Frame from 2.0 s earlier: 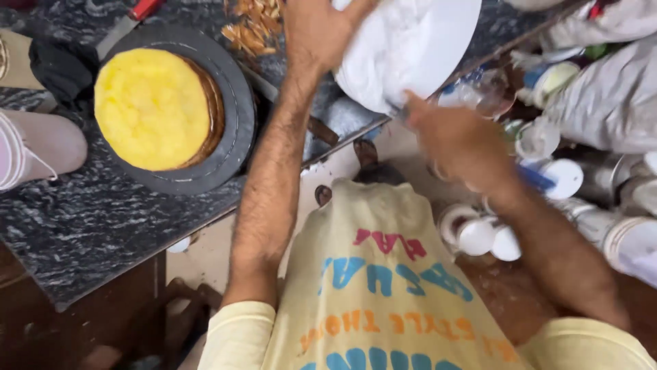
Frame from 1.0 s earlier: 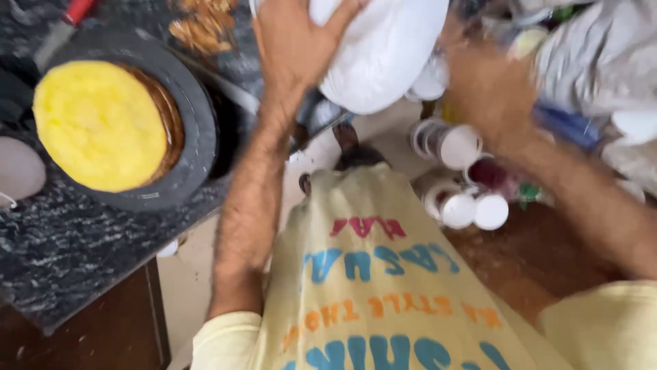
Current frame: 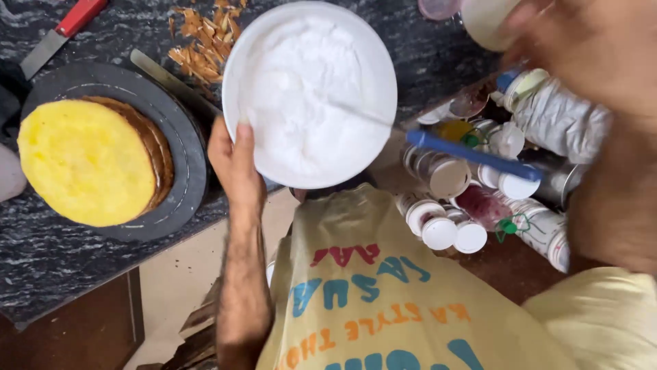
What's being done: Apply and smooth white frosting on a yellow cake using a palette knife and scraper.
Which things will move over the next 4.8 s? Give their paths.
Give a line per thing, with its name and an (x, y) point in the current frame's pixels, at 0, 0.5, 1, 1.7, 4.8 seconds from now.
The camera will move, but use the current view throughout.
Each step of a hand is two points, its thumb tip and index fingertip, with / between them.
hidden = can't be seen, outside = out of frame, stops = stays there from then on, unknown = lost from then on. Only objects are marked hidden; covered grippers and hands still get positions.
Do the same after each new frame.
white frosting bucket: (309, 95) (315, 99) (334, 86) (373, 47) hidden
blue-handled palette knife: (421, 138) (421, 138) (421, 138) (421, 138) (501, 38)
small translucent pink cup: (439, 7) outside outside outside hidden
left hand: (244, 122)/(251, 116) (252, 126)/(264, 124) (267, 93)/(282, 83) (306, 44)/(319, 50) unknown
right hand: (522, 16)/(521, 23) outside/(479, 0) outside outside (450, 36)/(451, 35)

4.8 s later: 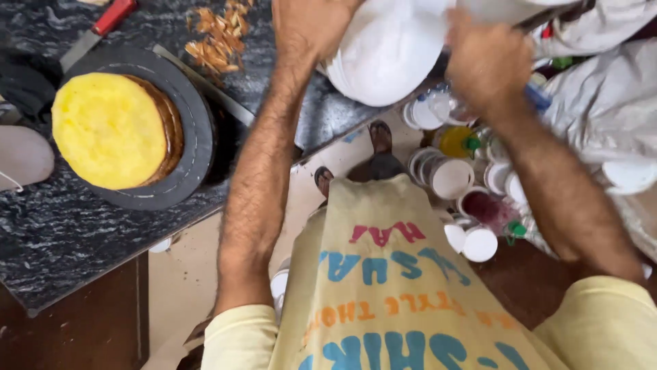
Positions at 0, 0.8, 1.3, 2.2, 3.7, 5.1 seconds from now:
white frosting bucket: hidden (381, 30) (379, 36) (359, 28) (397, 47) (404, 2)
blue-handled palette knife: (483, 57) (434, 112) (469, 70) (453, 53) (452, 99) (462, 48)
right hand: (429, 56)/(432, 55) (445, 79)/(435, 45) (411, 107)/(407, 86) (446, 66)/(449, 52) (437, 85)/(437, 64) (394, 94)/(392, 69)

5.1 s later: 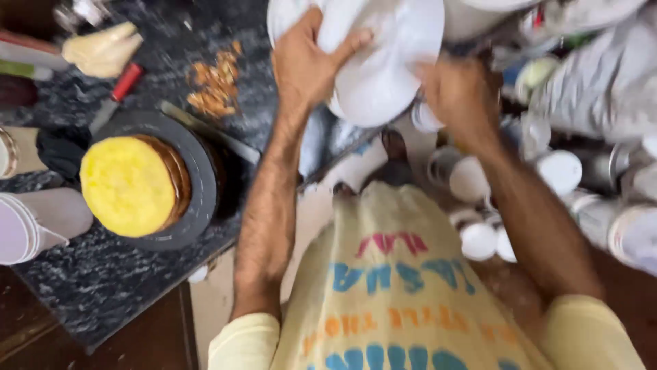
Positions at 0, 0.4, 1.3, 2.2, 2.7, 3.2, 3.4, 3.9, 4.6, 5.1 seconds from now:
white frosting bucket: (370, 51) (370, 59) (386, 54) (370, 64) (351, 62) (357, 72) (358, 69) (362, 79) (344, 70) (312, 82)
blue-handled palette knife: (436, 77) (400, 123) (412, 111) (405, 117) (406, 146) (432, 165) (456, 165) (472, 166) (417, 163) (292, 145)
left hand: (372, 48)/(332, 51) (370, 47)/(327, 55) (379, 47)/(338, 49) (360, 57)/(325, 69) (353, 51)/(322, 55) (343, 58)/(307, 76) (337, 57)/(310, 70) (345, 66)/(321, 54) (310, 61)/(305, 69) (321, 142)/(318, 129)
right hand: (382, 128)/(377, 105) (391, 117)/(393, 99) (408, 118)/(410, 81) (374, 141)/(392, 131) (390, 158)/(382, 124) (446, 191)/(416, 153) (484, 200)/(458, 165) (496, 182)/(481, 161) (431, 181)/(419, 176) (320, 187)/(309, 162)

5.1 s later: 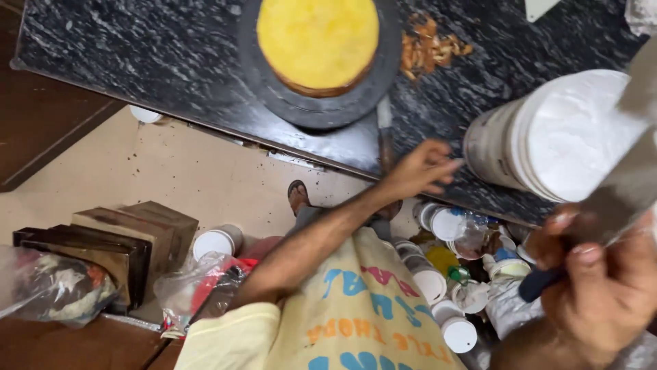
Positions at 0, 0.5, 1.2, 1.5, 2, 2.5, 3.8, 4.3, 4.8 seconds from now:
blue-handled palette knife: (611, 200) (378, 104) (373, 103) (385, 93) (367, 111) (405, 103) (397, 88) (377, 102) (364, 107)
yellow layer cake: (318, 41) (327, 41) (316, 42) (318, 42) (321, 42) (327, 41) (323, 36) (332, 38) (334, 39)
left hand: (453, 166)/(448, 151) (279, 123)/(271, 94) (291, 132)/(284, 105) (323, 149)/(320, 121) (316, 144)/(311, 119) (323, 149)/(315, 122) (309, 135)/(299, 104) (321, 137)/(305, 107) (335, 155)/(327, 121)
right hand: (587, 246)/(588, 219) (379, 156)/(381, 126) (390, 145)/(384, 123) (397, 134)/(390, 105) (369, 152)/(360, 116) (392, 142)/(383, 103) (400, 128)/(397, 95) (386, 145)/(384, 113) (365, 146)/(359, 111)

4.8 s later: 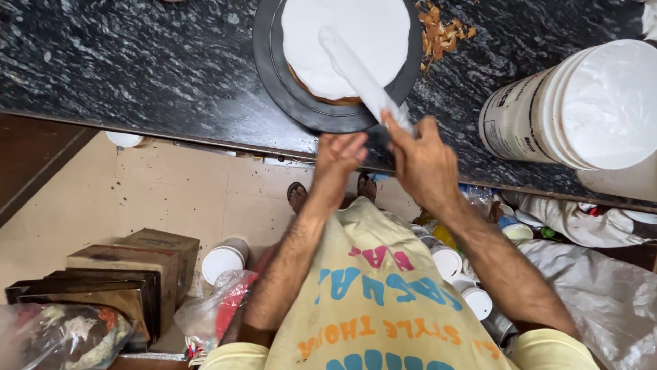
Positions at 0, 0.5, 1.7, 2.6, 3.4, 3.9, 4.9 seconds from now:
white frosting bucket: (575, 107) (575, 107) (575, 107) (575, 107) (575, 107) (605, 86) (632, 121)
blue-handled palette knife: (385, 108) (413, 107) (369, 100) (390, 89) (445, 85) (583, 221) (649, 232)
yellow layer cake: (346, 45) (343, 45) (344, 47) (331, 51) (343, 43) (347, 23) (347, 23)
dark round cake turntable: (338, 53) (338, 55) (339, 58) (325, 58) (346, 53) (367, 31) (367, 31)
left hand: (354, 159)/(339, 126) (259, 78)/(263, 73) (287, 120)/(287, 106) (290, 113)/(289, 125) (341, 158)/(329, 124) (549, 71)/(515, 69) (618, 91)/(602, 66)
right hand: (390, 146)/(382, 113) (406, 132)/(393, 102) (372, 136)/(366, 105) (402, 131)/(401, 99) (457, 141)/(463, 105) (579, 267)/(591, 224) (651, 265)/outside

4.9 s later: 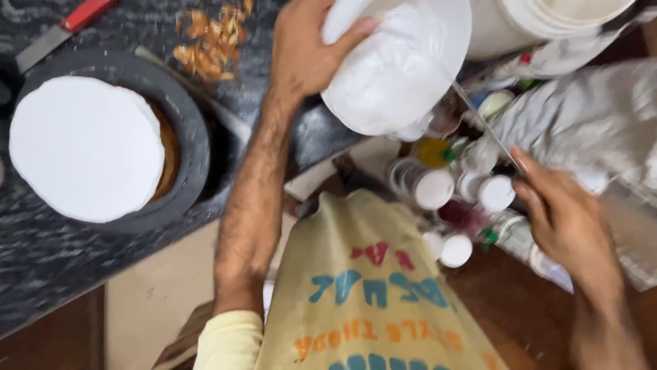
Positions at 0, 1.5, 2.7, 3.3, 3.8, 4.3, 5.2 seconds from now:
white frosting bucket: (398, 62) hidden (252, 121) (252, 121) (252, 121) (252, 121) (366, 1)
blue-handled palette knife: (503, 149) (396, 186) (81, 125) (56, 106) hidden hidden (407, 71)
yellow layer cake: (92, 149) (92, 149) (68, 138) (92, 119) (99, 121) stops
dark round cake turntable: (113, 142) (113, 142) (101, 151) (111, 121) (125, 131) (121, 126) (121, 126)
right hand: (518, 185)/(515, 148) (411, 198)/(400, 181) (87, 140)/(66, 128) (74, 137)/(56, 128) unknown

